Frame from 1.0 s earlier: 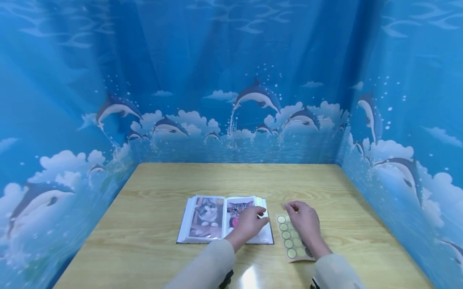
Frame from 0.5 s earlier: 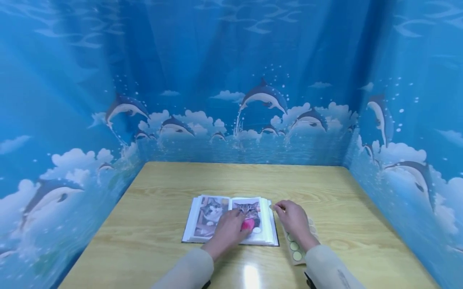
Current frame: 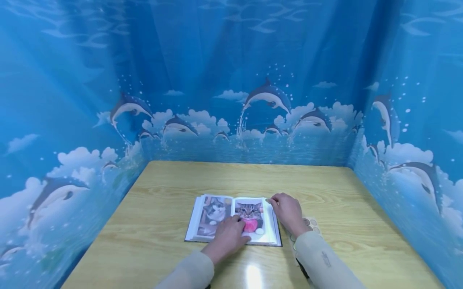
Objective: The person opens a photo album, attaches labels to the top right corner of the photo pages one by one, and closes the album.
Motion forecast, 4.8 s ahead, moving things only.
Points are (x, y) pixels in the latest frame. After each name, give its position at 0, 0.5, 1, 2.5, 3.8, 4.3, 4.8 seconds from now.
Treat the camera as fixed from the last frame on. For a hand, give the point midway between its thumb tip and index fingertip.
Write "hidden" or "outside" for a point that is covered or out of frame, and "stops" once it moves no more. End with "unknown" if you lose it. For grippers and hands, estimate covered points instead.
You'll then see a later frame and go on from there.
small round pale sticker: (268, 201) (262, 198) (259, 199) hidden hidden hidden hidden
right hand: (270, 201) (263, 198) (260, 199) (255, 211) stops

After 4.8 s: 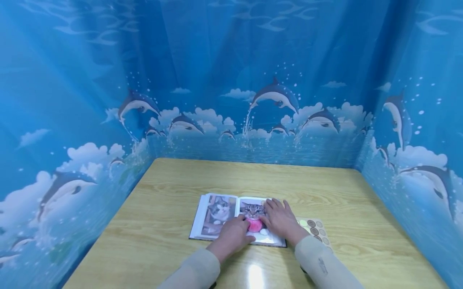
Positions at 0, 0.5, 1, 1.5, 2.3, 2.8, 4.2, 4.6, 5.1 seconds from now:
left hand: (252, 233) (252, 232) (253, 233) (248, 234) (240, 232) (207, 219) (195, 212) (202, 211) (194, 212)
right hand: (260, 211) (258, 209) (264, 208) (272, 207) (276, 211) (273, 221) stops

